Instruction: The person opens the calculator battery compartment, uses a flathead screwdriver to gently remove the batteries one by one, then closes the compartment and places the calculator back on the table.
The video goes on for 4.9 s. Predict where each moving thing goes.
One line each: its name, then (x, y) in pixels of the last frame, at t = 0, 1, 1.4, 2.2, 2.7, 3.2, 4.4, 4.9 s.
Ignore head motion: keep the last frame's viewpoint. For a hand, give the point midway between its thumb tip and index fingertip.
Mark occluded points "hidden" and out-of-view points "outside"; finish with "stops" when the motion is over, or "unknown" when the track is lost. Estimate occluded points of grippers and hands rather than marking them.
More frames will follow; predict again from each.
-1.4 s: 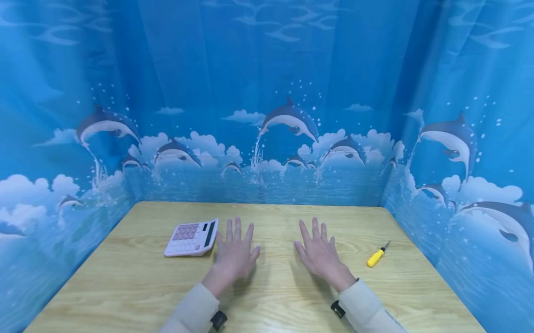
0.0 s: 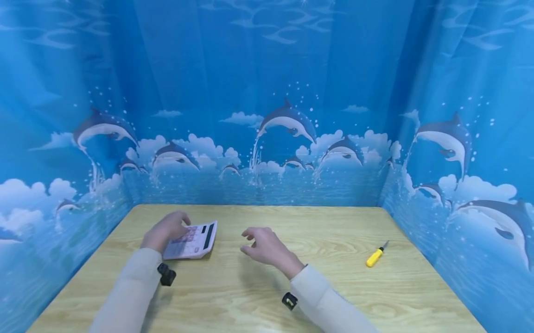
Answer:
pale pink calculator: (192, 240) (193, 240) (195, 239) (196, 241) (203, 240) (210, 236) (221, 236) (222, 237)
left hand: (188, 228) (182, 228) (183, 230) (182, 234) (184, 231) (188, 226) (206, 228) (206, 231)
right hand: (240, 243) (212, 242) (209, 242) (210, 244) (221, 241) (228, 244) (239, 241) (240, 240)

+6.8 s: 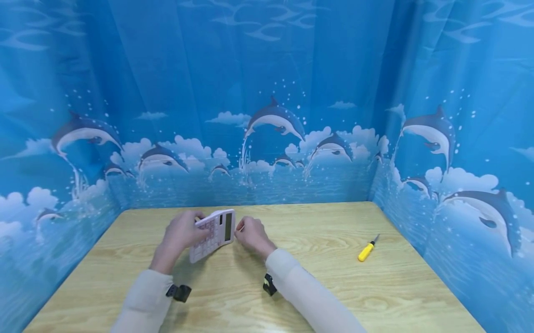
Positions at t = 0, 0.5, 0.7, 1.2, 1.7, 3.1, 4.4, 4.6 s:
pale pink calculator: (214, 234) (216, 231) (223, 225) (227, 226) (230, 231) (234, 239) (229, 246) (229, 246)
left hand: (206, 227) (214, 228) (217, 228) (220, 235) (225, 239) (239, 242) (208, 232) (209, 233)
right hand: (236, 233) (230, 219) (232, 213) (234, 214) (232, 217) (235, 226) (238, 229) (239, 230)

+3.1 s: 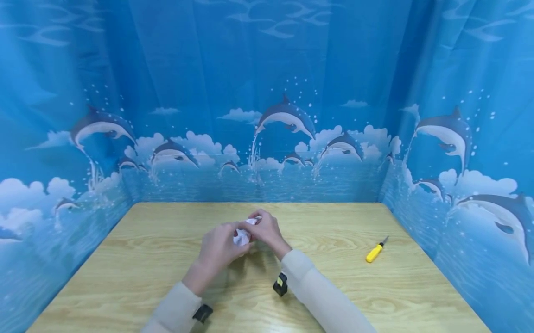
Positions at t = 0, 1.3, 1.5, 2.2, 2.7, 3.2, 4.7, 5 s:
pale pink calculator: (243, 235) (237, 242) (237, 242) (237, 242) (241, 244) (247, 246) (260, 245) (261, 247)
small pale pink battery cover: hidden (235, 229) (235, 229) (237, 230) (240, 231) (247, 232) (258, 231) (259, 233)
left hand: (247, 238) (217, 227) (218, 228) (222, 230) (225, 231) (232, 238) (244, 231) (246, 235)
right hand: (244, 222) (246, 226) (247, 226) (248, 227) (249, 230) (255, 232) (269, 236) (270, 239)

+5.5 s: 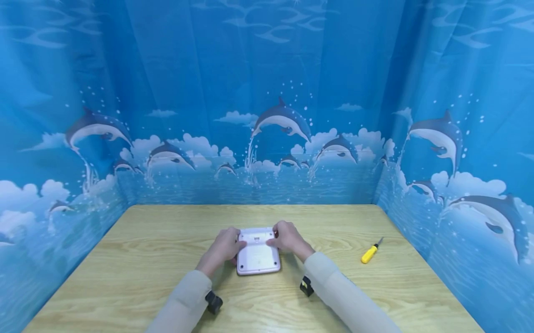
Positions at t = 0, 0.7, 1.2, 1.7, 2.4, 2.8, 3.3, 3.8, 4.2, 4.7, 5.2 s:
right hand: (268, 242) (270, 245) (271, 244) (271, 244) (271, 244) (272, 244) (272, 244) (266, 239) (258, 240) stops

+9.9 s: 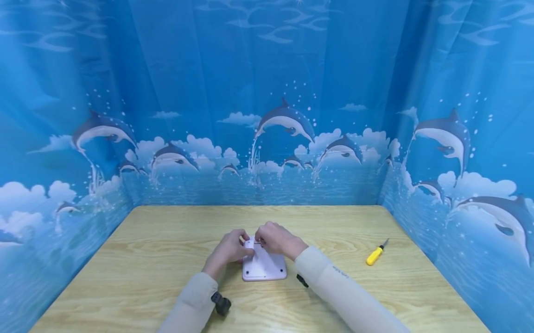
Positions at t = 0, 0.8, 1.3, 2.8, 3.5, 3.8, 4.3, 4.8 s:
small pale pink battery cover: (258, 242) (258, 243) (258, 242) (279, 238) (292, 238) (297, 238) (306, 236) (312, 233)
right hand: (257, 242) (257, 242) (258, 242) (282, 240) (294, 240) (299, 239) (307, 237) (311, 235)

